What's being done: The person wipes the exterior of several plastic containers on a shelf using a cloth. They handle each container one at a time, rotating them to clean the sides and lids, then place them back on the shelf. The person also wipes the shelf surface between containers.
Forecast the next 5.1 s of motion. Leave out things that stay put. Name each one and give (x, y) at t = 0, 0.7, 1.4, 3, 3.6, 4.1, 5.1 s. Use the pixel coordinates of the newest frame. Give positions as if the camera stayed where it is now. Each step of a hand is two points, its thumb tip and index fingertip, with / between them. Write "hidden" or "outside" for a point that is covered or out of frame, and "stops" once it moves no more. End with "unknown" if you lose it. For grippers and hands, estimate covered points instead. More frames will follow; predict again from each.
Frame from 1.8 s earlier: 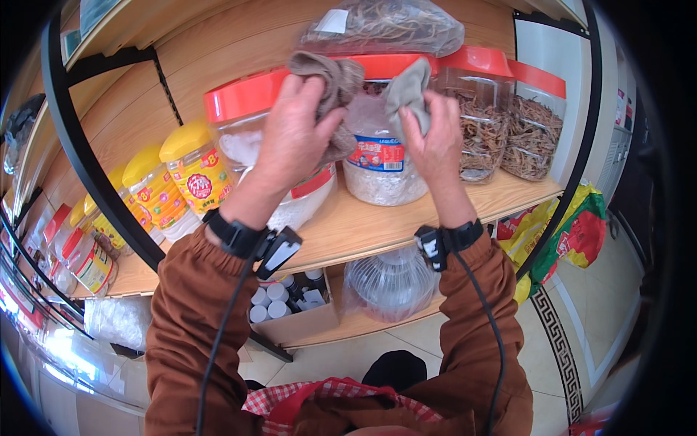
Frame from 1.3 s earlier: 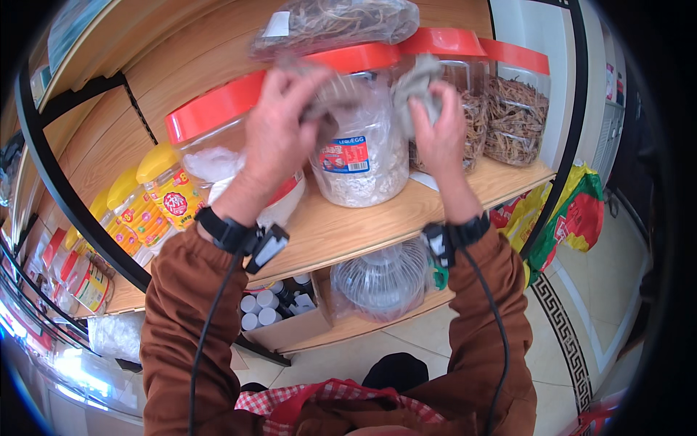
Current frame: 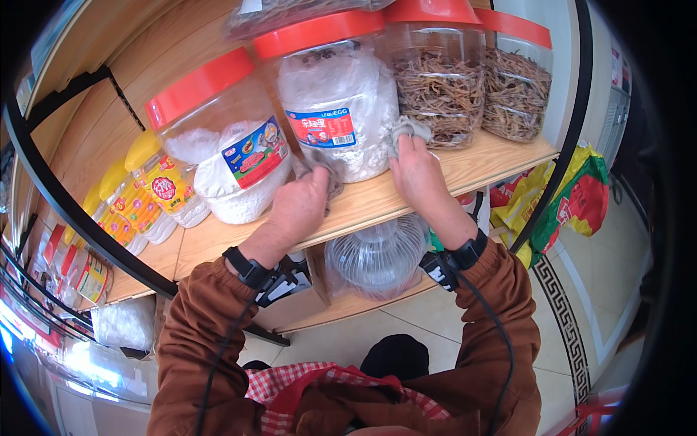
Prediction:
brown striped cloth: (322, 178) (351, 187) (338, 194) (293, 235) (292, 232) (571, 304) hidden
light grey cloth: (408, 133) (367, 170) (344, 176) (338, 202) (337, 223) hidden hidden
left hand: (322, 191)/(318, 174) (333, 196)/(353, 183) (331, 202)/(337, 190) (281, 251)/(290, 223) (282, 243)/(293, 222) (570, 319)/(579, 281) unknown
right hand: (395, 162)/(399, 139) (388, 167)/(372, 160) (362, 190)/(356, 179) (362, 207)/(361, 203) (345, 233)/(346, 223) unknown

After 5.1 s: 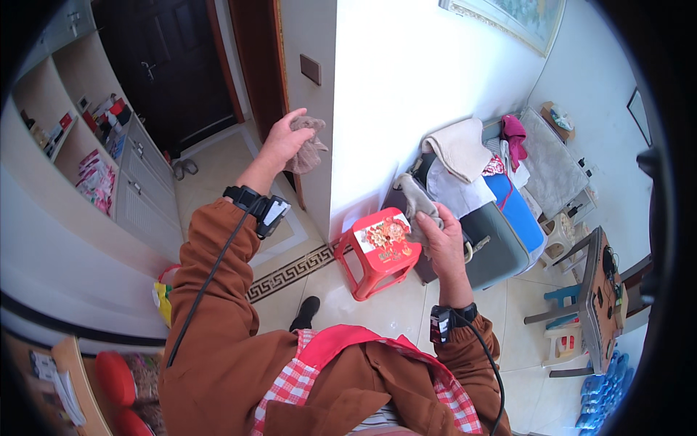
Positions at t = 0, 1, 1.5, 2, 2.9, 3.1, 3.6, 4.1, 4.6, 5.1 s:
brown striped cloth: (306, 145) (328, 112) (331, 109) (324, 118) (326, 105) (329, 100) (328, 101) (236, 135) (140, 168) (130, 144)
light grey cloth: (418, 206) (397, 147) (397, 147) (396, 148) (388, 141) (379, 142) (364, 139) (264, 140) (162, 149) (143, 135)
left hand: (312, 132)/(306, 111) (333, 102)/(318, 84) (333, 103)/(324, 86) (327, 105)/(318, 83) (329, 106)/(317, 75) (331, 103)/(319, 73) (334, 103)/(320, 77) (236, 126)/(233, 121) (128, 157)/(134, 159) (130, 145)/(124, 141)
right hand: (419, 214)/(415, 204) (396, 149)/(397, 145) (395, 154)/(398, 149) (392, 152)/(395, 148) (387, 147)/(387, 143) (376, 144)/(378, 140) (365, 143)/(364, 141) (266, 141)/(264, 142) (158, 148)/(158, 149) (144, 134)/(140, 134)

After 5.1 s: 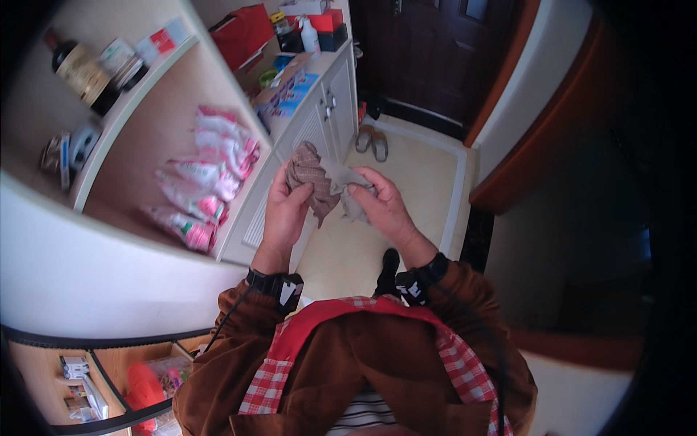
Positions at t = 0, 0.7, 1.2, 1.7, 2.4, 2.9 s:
brown striped cloth: (311, 181) (367, 45) outside outside stops
light grey cloth: (348, 187) (394, 49) (373, 1) outside hidden hidden
left hand: (309, 187)/(301, 155) (362, 41)/(355, 34) outside outside outside outside
right hand: (351, 189)/(344, 173) (397, 53)/(395, 43) (373, 1)/outside outside outside outside

